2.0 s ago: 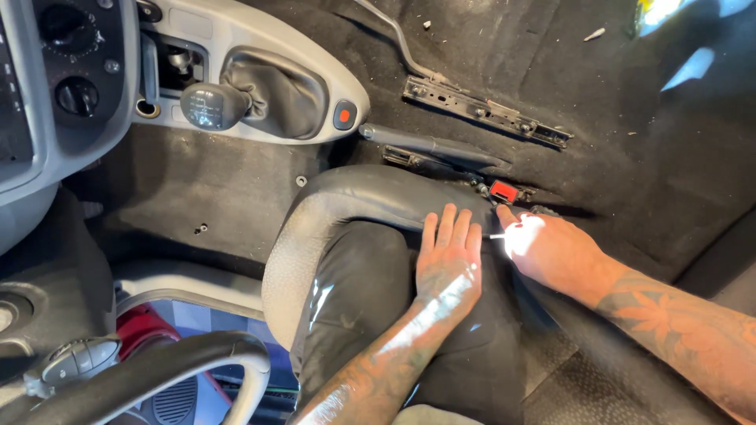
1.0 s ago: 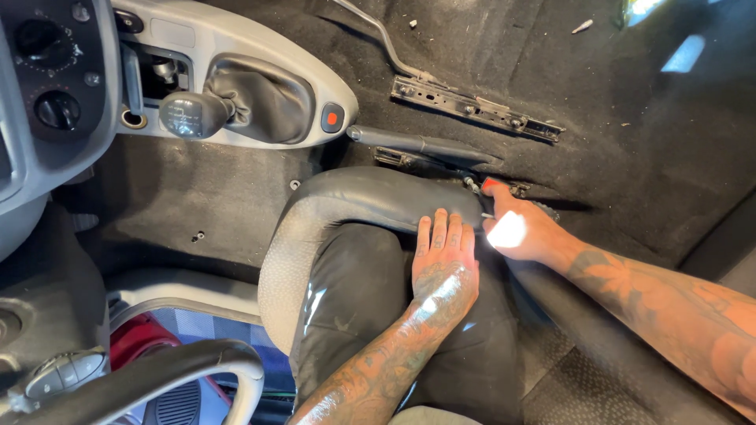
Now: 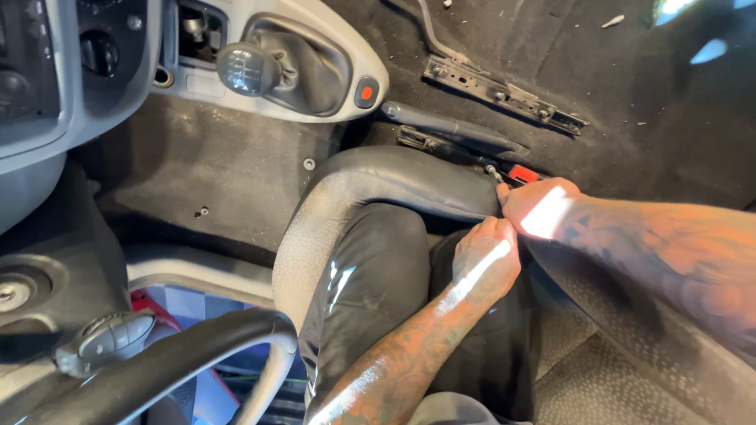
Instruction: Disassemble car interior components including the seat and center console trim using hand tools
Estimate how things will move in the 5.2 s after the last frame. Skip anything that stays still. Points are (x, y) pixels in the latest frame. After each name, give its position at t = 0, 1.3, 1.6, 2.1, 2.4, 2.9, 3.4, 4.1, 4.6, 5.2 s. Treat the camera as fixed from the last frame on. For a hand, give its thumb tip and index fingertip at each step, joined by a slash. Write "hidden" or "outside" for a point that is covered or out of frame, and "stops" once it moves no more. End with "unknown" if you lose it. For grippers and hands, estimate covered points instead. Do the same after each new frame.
metal T-handle socket wrench: hidden (552, 205) (549, 201) (542, 195) (544, 197) (545, 195) (538, 204) (529, 217) (524, 207) (523, 224)
left hand: (509, 239)/(505, 241) (521, 237)/(507, 245) (529, 200)/(548, 167) (531, 200)/(550, 183) (536, 197)/(555, 181) (533, 201)/(553, 175) (518, 220)/(496, 216) (517, 215)/(498, 190) (529, 218)/(495, 205) (529, 228)/(500, 231)
right hand: (521, 208)/(517, 204) (525, 215)/(536, 216) (518, 222)/(529, 222) (522, 219)/(514, 196) (511, 217)/(533, 212) (512, 222)/(533, 207) (524, 226)/(524, 218) (542, 226)/(543, 222) (542, 218)/(546, 218) (555, 221)/(555, 218)

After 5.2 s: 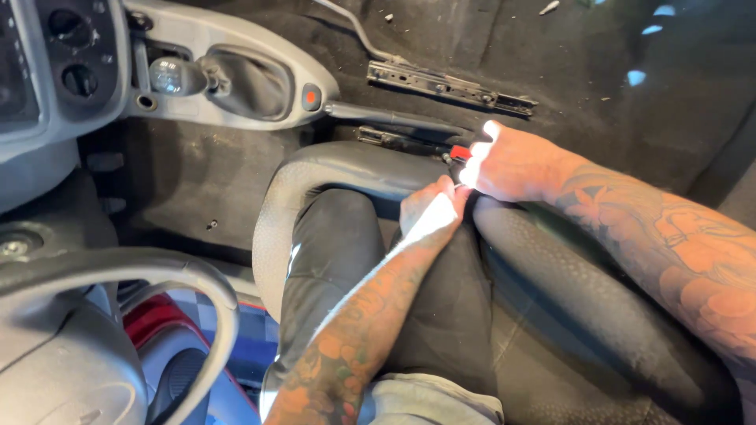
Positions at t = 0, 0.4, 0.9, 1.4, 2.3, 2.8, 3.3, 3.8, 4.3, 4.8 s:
metal T-handle socket wrench: (459, 185) (458, 180) (460, 178) (470, 164) hidden hidden hidden (435, 142) hidden hidden
left hand: (467, 190)/(446, 197) (473, 181)/(468, 205) (458, 195)/(454, 201) (458, 187)/(462, 196) (485, 128)/(485, 130) (454, 107)/(463, 122) (414, 126)/(425, 128) (436, 124)/(431, 132) (433, 171)/(428, 134) (429, 190)/(408, 170)
right hand: (481, 177)/(483, 175) (473, 162)/(488, 164) (492, 156)/(500, 158) (463, 181)/(476, 179) (453, 147)/(460, 152) (445, 137)/(446, 149) (410, 148)/(423, 151) (440, 140)/(448, 137) (448, 124)/(443, 146) (419, 139)/(435, 157)

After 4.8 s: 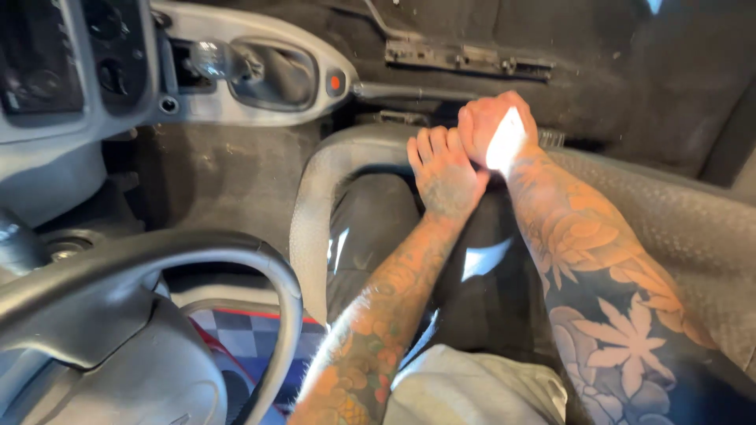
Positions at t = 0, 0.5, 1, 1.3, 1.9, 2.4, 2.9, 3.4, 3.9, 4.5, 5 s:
left hand: (481, 159)/(461, 140) (476, 160)/(457, 148) (505, 146)/(487, 118) (526, 139)/(512, 129) (548, 124)/(516, 147) (546, 120)/(519, 146) (549, 118)/(523, 135) (516, 80)/(518, 119) (540, 105)/(537, 104) (498, 152)/(509, 106) (518, 140)/(507, 110)
right hand: (463, 110)/(478, 128) (460, 125)/(478, 140) (480, 207)/(485, 230) (469, 213)/(480, 225) (493, 191)/(500, 210) (486, 161)/(476, 163) (498, 130)/(494, 144) (480, 158)/(490, 164) (504, 156)/(488, 156) (500, 162)/(502, 147) (512, 171)/(495, 184)

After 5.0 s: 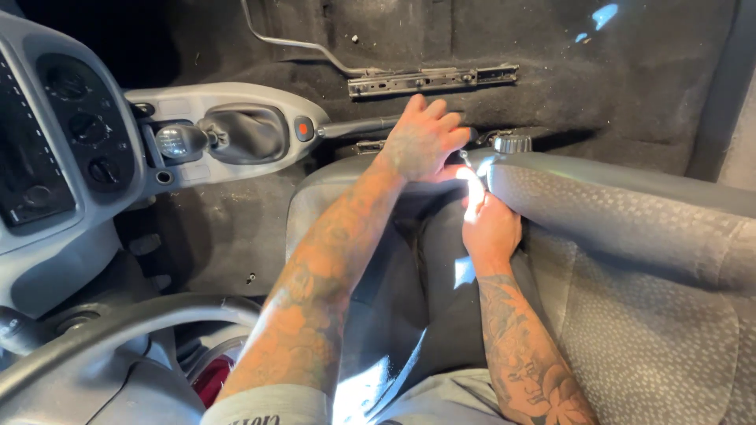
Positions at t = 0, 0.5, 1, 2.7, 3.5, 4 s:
metal T-handle socket wrench: (465, 158) (467, 159) (465, 158) (454, 168) (469, 184) (480, 164)
left hand: (469, 170)/(452, 144) (459, 164)/(447, 116) (461, 151)/(429, 117) (455, 178)/(422, 178) (474, 196)/(453, 209) (487, 183)/(475, 165)
right hand: (479, 196)/(467, 208) (473, 202)/(472, 220) (471, 200)/(478, 223) (473, 169)/(469, 174) (475, 172)/(467, 166) (473, 170)/(470, 166)

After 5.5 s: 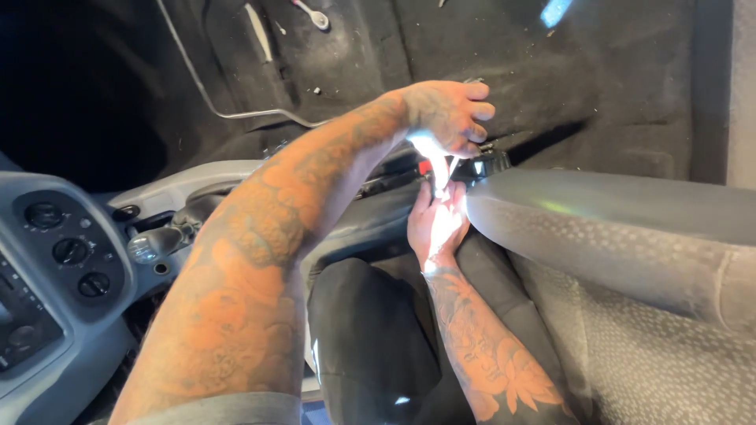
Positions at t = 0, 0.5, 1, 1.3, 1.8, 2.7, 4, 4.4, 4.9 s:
metal T-handle socket wrench: (451, 169) (428, 189) (432, 196) (431, 188) (437, 196) (428, 206) (415, 190) (416, 193) (407, 200)
left hand: (461, 138)/(461, 136) (433, 193)/(393, 167) (431, 218)/(395, 223) (435, 196)/(411, 202) (433, 208)/(411, 217) (426, 234)/(418, 243) (413, 217)/(420, 218) (426, 212)/(409, 202) (396, 223)/(417, 176)
right hand: (423, 182)/(437, 183) (425, 193)/(438, 174) (426, 187)/(439, 177) (427, 188)/(450, 174) (422, 191)/(438, 180) (420, 200)/(431, 188) (425, 227)/(425, 181) (429, 225)/(422, 182) (414, 226)/(416, 188)

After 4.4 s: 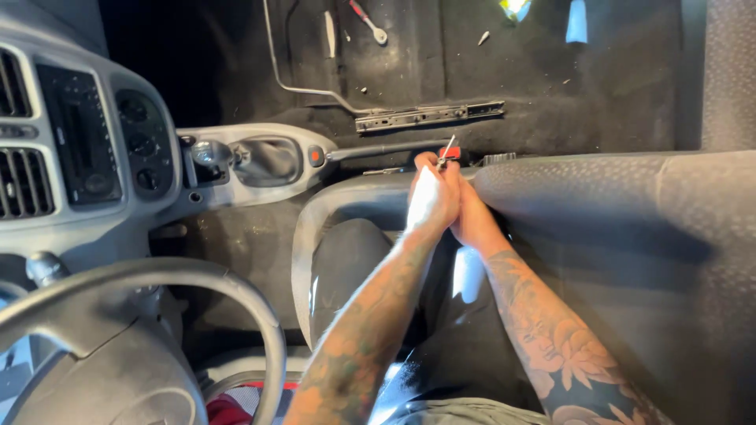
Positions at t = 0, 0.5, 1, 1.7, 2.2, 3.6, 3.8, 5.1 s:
metal T-handle socket wrench: (444, 158) (439, 152) (442, 142) (453, 154) (448, 163) (457, 161) (458, 156) (438, 180)
left hand: (452, 163)/(438, 160) (424, 173)/(452, 129) (435, 166)/(442, 125) (470, 149)/(443, 174) (454, 167)/(431, 181) (457, 146)/(488, 144) (481, 130)/(484, 130) (446, 185)/(425, 207)
right hand: (447, 198)/(449, 158) (436, 190)/(444, 158) (435, 184)/(445, 160) (462, 164)/(459, 152) (452, 168)/(454, 163) (444, 170)/(452, 164) (440, 164)/(453, 161) (442, 205)/(450, 166)

